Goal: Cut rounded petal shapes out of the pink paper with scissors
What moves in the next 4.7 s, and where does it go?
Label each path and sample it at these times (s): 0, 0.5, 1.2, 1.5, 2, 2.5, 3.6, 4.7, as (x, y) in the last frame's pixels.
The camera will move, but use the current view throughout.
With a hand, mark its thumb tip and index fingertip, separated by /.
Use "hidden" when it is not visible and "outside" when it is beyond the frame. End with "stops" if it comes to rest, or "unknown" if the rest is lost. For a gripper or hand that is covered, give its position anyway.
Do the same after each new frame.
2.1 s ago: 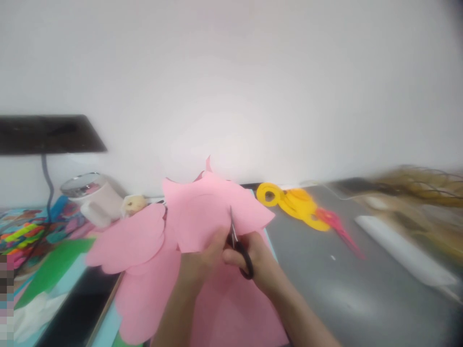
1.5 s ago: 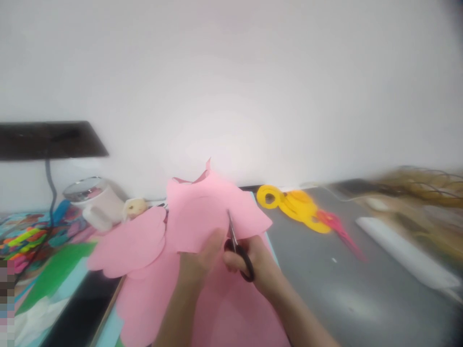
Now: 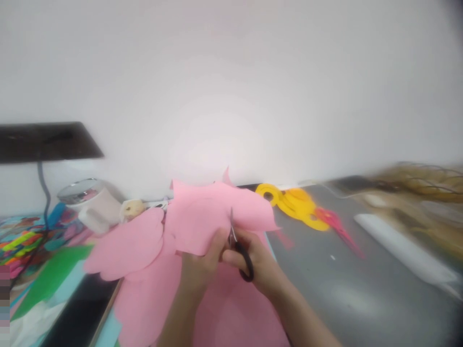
left hand: (222, 230)/(223, 244) (223, 230)/(223, 244) (223, 229)/(222, 238) (224, 230)/(224, 242) (221, 228)/(225, 252) (221, 227)/(219, 242) (221, 229)/(221, 244) (220, 228)/(216, 237)
right hand: (217, 257)/(232, 253) (217, 254)/(233, 254) (217, 256)/(234, 255) (218, 255)/(233, 256) (216, 256)/(229, 258) (214, 258)/(229, 255) (215, 261)/(226, 250) (213, 258)/(218, 251)

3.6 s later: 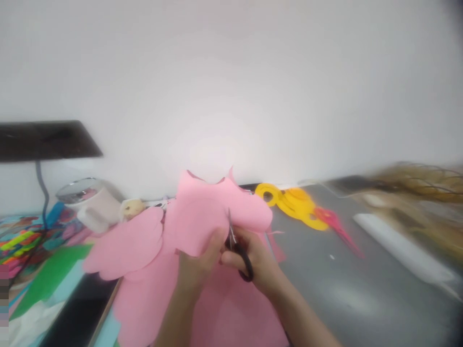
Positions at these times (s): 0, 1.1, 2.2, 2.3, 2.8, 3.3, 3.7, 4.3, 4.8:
left hand: (221, 228)/(220, 243) (219, 227)/(215, 236) (216, 227)/(209, 227) (216, 227)/(208, 225) (217, 227)/(208, 241) (219, 229)/(211, 234) (216, 227)/(212, 241) (217, 228)/(211, 247) (217, 229)/(210, 242)
right hand: (215, 260)/(225, 249) (212, 258)/(218, 250) (216, 258)/(224, 254) (217, 258)/(223, 252) (215, 258)/(219, 251) (214, 258)/(221, 253) (215, 256)/(219, 251) (211, 260)/(220, 255) (211, 258)/(216, 256)

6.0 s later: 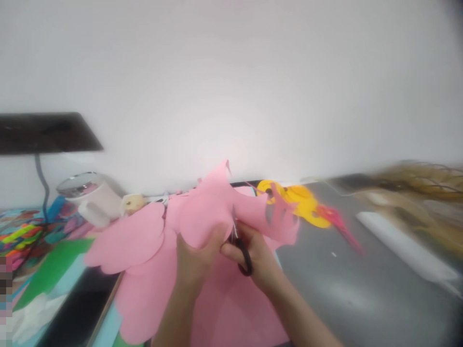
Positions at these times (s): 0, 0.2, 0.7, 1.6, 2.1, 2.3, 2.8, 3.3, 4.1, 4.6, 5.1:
left hand: (221, 222)/(208, 215) (221, 223)/(209, 217) (222, 225)/(214, 225) (220, 226)/(214, 232) (218, 221)/(213, 232) (220, 224)/(213, 230) (221, 225)/(214, 231) (218, 225)/(212, 234) (213, 222)/(206, 244) (217, 220)/(206, 223) (224, 226)/(222, 234)
right hand: (215, 248)/(225, 242) (216, 248)/(227, 244) (215, 253)/(226, 247) (220, 253)/(223, 250) (219, 253)/(224, 247) (218, 255)/(225, 245) (218, 253)/(227, 247) (222, 253)/(228, 250) (226, 255)/(225, 245) (218, 254)/(219, 247) (216, 257)/(227, 245)

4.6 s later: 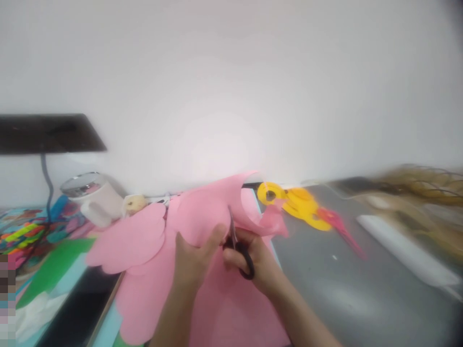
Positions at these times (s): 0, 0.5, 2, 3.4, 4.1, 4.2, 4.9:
pink paper sheet with rounded cutouts: (224, 205) (227, 209) (228, 210) (228, 209) (222, 205) (224, 206) (214, 206)
left hand: (218, 220)/(208, 223) (226, 226)/(223, 234) (227, 227)/(227, 235) (215, 219)/(210, 228) (212, 216)/(210, 235) (218, 219)/(215, 235) (209, 217)/(211, 235)
right hand: (219, 254)/(220, 247) (218, 256)/(228, 246) (220, 250)/(226, 245) (224, 252)/(232, 252) (214, 259)/(223, 255) (217, 255)/(224, 253) (214, 263)/(219, 253)

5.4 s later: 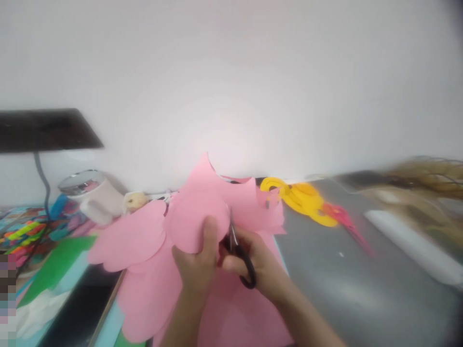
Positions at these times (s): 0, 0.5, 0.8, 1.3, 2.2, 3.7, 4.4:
black-handled scissors: (238, 250) (237, 249) (237, 248) (236, 251) (236, 251) (236, 252) (246, 244)
left hand: (211, 216)/(213, 239) (210, 216)/(210, 232) (209, 216)/(210, 230) (208, 214)/(209, 228) (209, 215)/(209, 234) (209, 216)/(201, 225) unknown
right hand: (218, 268)/(221, 251) (216, 265)/(222, 254) (216, 263)/(226, 255) (217, 270)/(221, 253) (219, 273)/(225, 256) (213, 265)/(221, 259) (225, 252)/(227, 243)

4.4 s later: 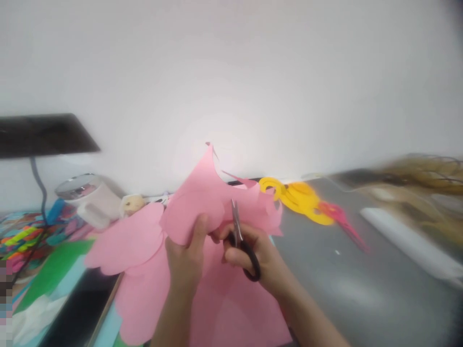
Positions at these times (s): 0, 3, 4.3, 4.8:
right hand: (220, 252)/(222, 244) (219, 254)/(229, 247) (219, 264)/(227, 246) (220, 268)/(228, 248)

